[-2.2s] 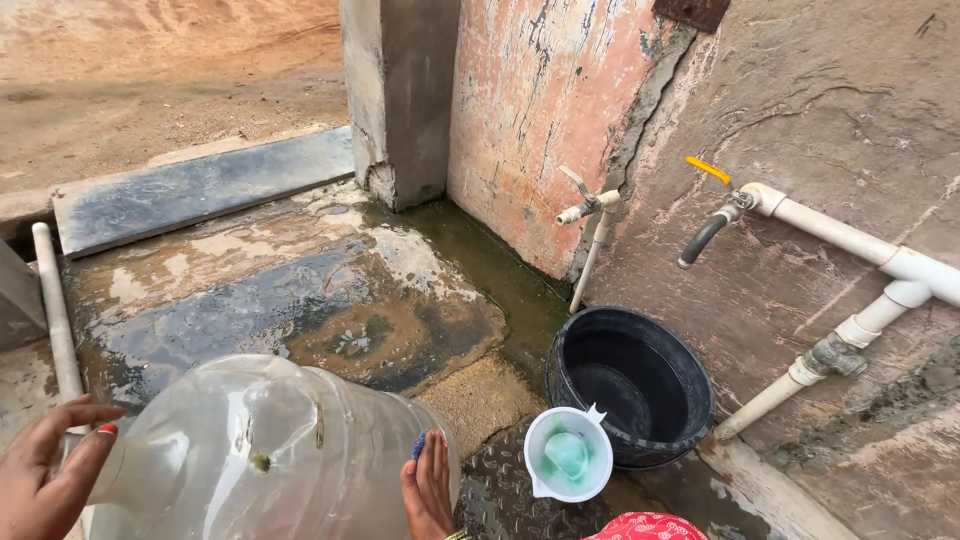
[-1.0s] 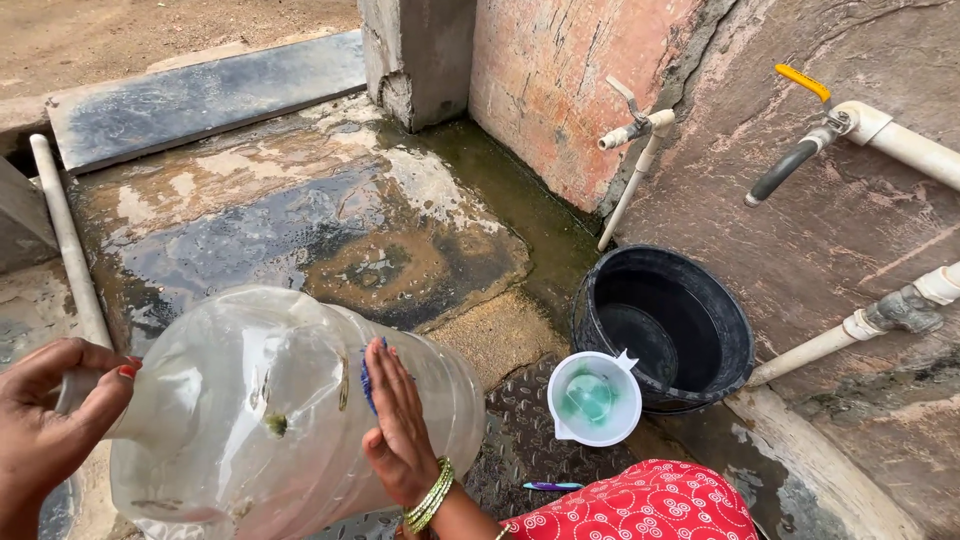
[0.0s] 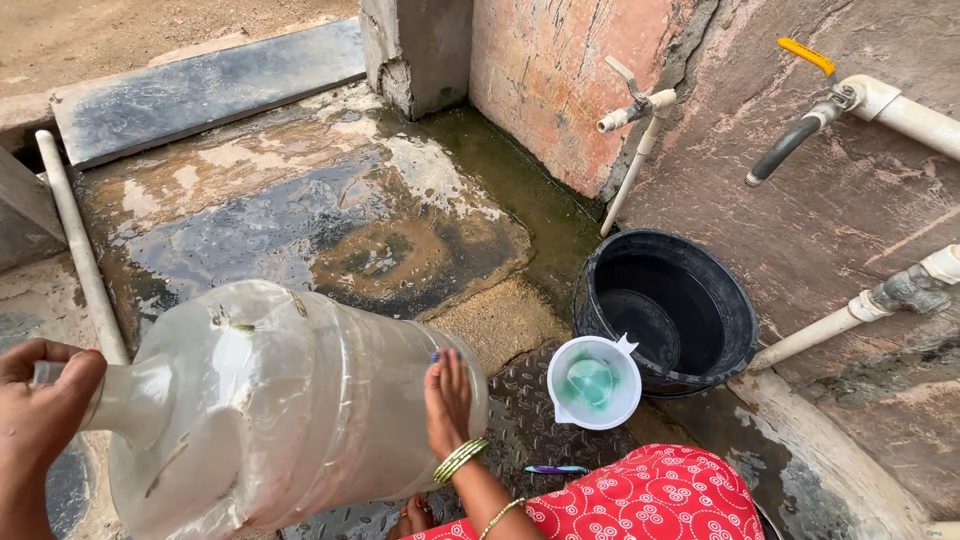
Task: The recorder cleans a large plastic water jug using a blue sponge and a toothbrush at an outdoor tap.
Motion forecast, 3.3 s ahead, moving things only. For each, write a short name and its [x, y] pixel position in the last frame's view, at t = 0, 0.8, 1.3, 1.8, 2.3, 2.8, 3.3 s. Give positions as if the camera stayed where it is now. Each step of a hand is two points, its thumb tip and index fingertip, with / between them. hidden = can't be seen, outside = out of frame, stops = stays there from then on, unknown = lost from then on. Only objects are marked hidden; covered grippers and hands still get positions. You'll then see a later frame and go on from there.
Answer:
large clear plastic water jug: [288, 408] [281, 398] [284, 405] [288, 410] [268, 417] [309, 410] [378, 410]
blue scrubbing sponge: [437, 357] [352, 368] [466, 362] [291, 385] [304, 338] [302, 338] [300, 397]
left hand: [93, 359]/[89, 364] [84, 353]/[76, 361] [88, 363]/[79, 367] [93, 367]/[87, 370] [107, 363]/[98, 361] [189, 314]/[170, 317] [263, 299]/[238, 300]
right hand: [435, 372]/[447, 347] [339, 449]/[368, 352] [456, 361]/[475, 352] [282, 484]/[292, 381] [317, 375]/[319, 306] [277, 445]/[292, 329] [279, 497]/[287, 411]

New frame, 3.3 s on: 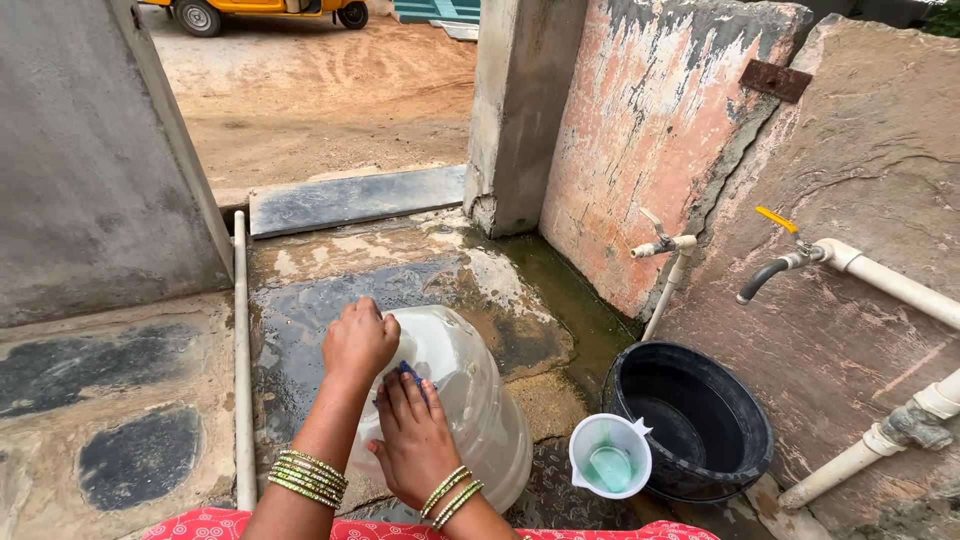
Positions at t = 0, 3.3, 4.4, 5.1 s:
large clear plastic water jug: [442, 408] [413, 384] [402, 390] [352, 387]
blue scrubbing sponge: [401, 376] [435, 359] [305, 410] [362, 432]
left hand: [388, 317]/[371, 316] [192, 410]/[179, 424] [348, 328]/[335, 322] [292, 341]/[279, 339]
right hand: [371, 441]/[390, 384] [392, 367]/[426, 338] [305, 482]/[302, 427] [371, 414]/[378, 419]

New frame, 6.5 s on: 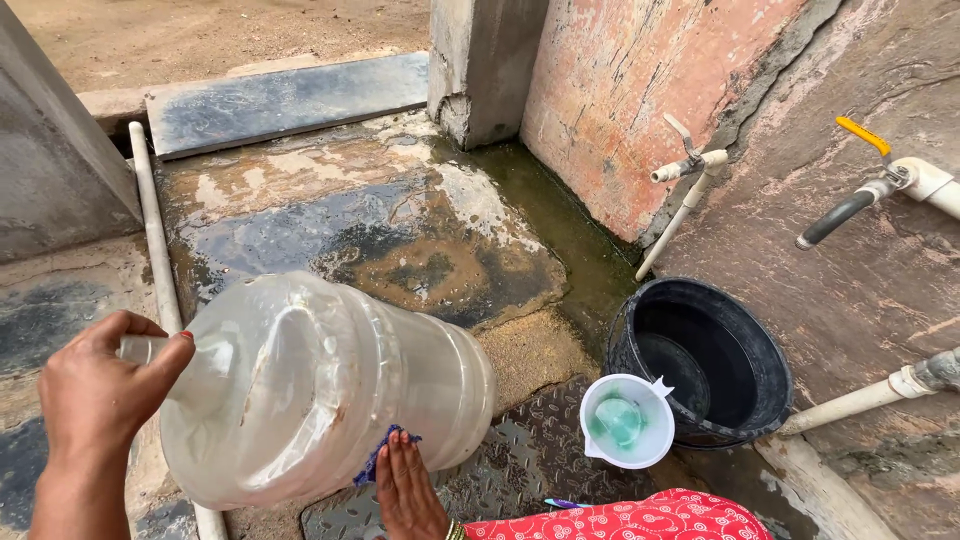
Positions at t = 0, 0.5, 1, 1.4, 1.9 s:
large clear plastic water jug: [321, 390] [319, 386] [329, 396] [344, 383] [325, 292]
blue scrubbing sponge: [379, 456] [424, 407] hidden hidden hidden
left hand: [181, 345]/[150, 342] [189, 347]/[155, 344] [193, 352]/[162, 352] [188, 321]/[151, 325] [1, 364]/[40, 371]
right hand: [367, 522]/[392, 440] [410, 448]/[447, 392] [525, 387]/[494, 395] [548, 370]/[500, 369] [641, 301]/[599, 276]

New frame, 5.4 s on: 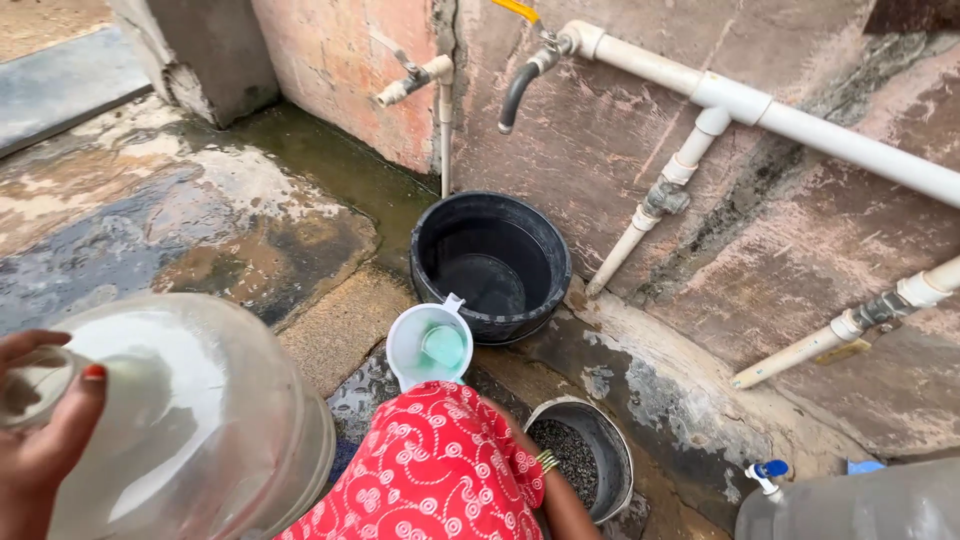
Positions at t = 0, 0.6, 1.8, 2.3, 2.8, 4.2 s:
large clear plastic water jug: [173, 420] [124, 445] [182, 438] [153, 384] [166, 380] [124, 413]
purple and light blue toothbrush: hidden hidden [171, 321] [174, 370] [209, 404] [207, 384]
left hand: [97, 376]/[61, 362] [107, 361]/[64, 328] [209, 350]/[123, 324] [244, 357]/[195, 317] [259, 378]/[244, 370] [229, 414]/[202, 341]
right hand: [479, 409]/[471, 415] [534, 388]/[527, 387] [201, 319]/[208, 253] [169, 357]/[173, 344] [195, 392]/[207, 376] [197, 393]/[203, 375]

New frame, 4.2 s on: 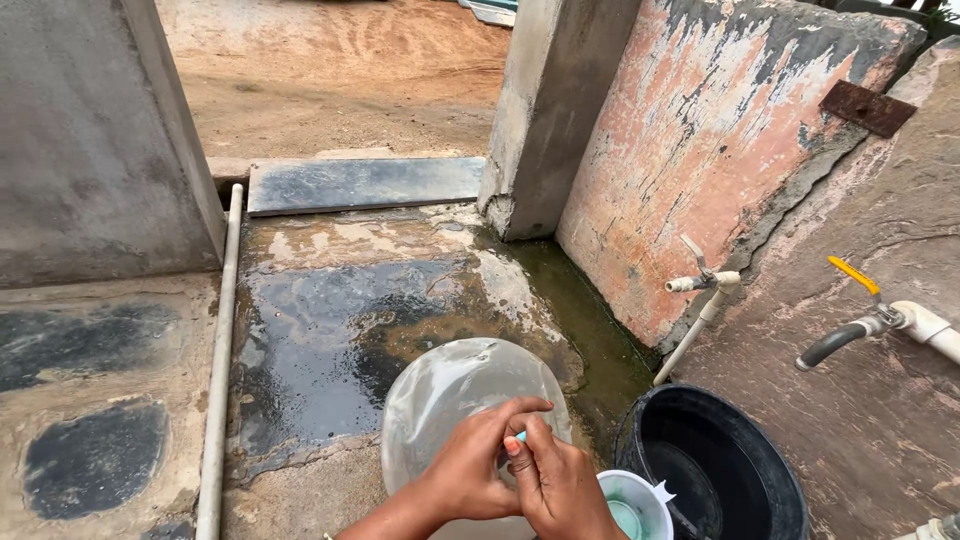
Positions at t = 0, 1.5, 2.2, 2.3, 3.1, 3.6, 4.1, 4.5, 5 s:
large clear plastic water jug: [474, 428] [481, 430] [475, 435] [475, 437] [465, 374] [456, 344] [466, 343] [471, 391] [513, 466]
blue scrubbing sponge: hidden [398, 437] [398, 437] [398, 437] [398, 437] [398, 437] [438, 532] outside outside
purple and light blue toothbrush: [519, 438] [514, 450] [511, 454] [514, 450] [496, 317] [513, 279] [520, 270] [512, 336] [567, 452]
left hand: [543, 478]/[547, 407] [505, 492]/[541, 411] [534, 474]/[526, 447] [531, 463]/[531, 450] [503, 332]/[509, 333] [506, 297]/[520, 296] [517, 287]/[528, 290] [523, 352]/[526, 354] [575, 468]/[573, 441]
right hand: [514, 442]/[515, 429] [520, 441]/[520, 434] [522, 454]/[517, 441] [519, 453]/[515, 432] [464, 534]/[473, 522] outside outside [547, 457]/[566, 458] [569, 458]/[572, 443]

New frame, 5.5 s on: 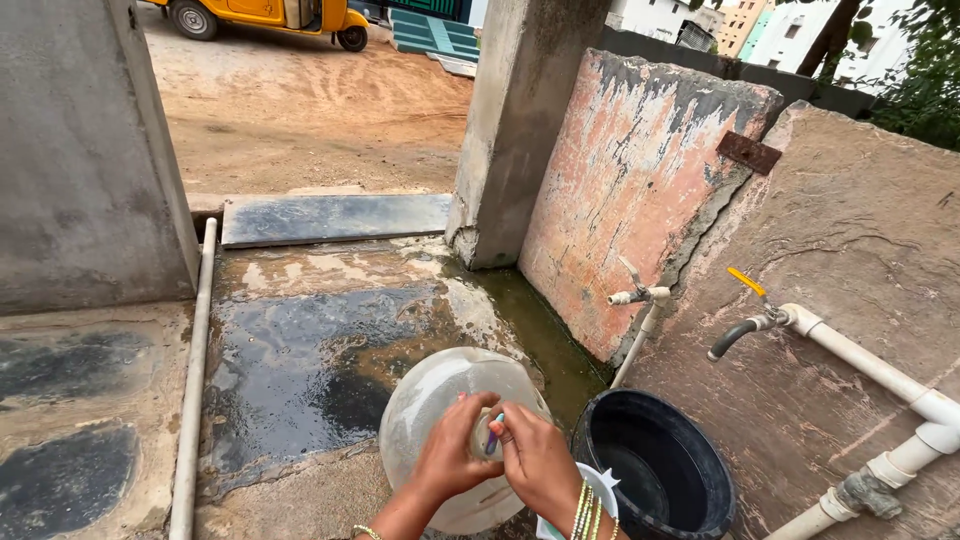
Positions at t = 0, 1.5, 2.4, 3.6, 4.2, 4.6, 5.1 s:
large clear plastic water jug: [465, 438] [463, 401] [467, 406] [443, 403] [453, 400] [434, 399] [439, 399]
purple and light blue toothbrush: [494, 435] [533, 404] [510, 406] [508, 428] [506, 403] [498, 407] [532, 413]
left hand: [507, 455]/[494, 397] [524, 438]/[527, 402] [513, 444]/[533, 383] [509, 441]/[514, 420] [509, 435]/[496, 377] [469, 444]/[504, 367] [504, 432]/[507, 407]
right hand: [497, 426]/[500, 420] [561, 381]/[549, 391] [515, 387]/[515, 395] [513, 411]/[517, 422] [509, 390]/[507, 398] [508, 394]/[501, 404] [571, 396]/[558, 403]

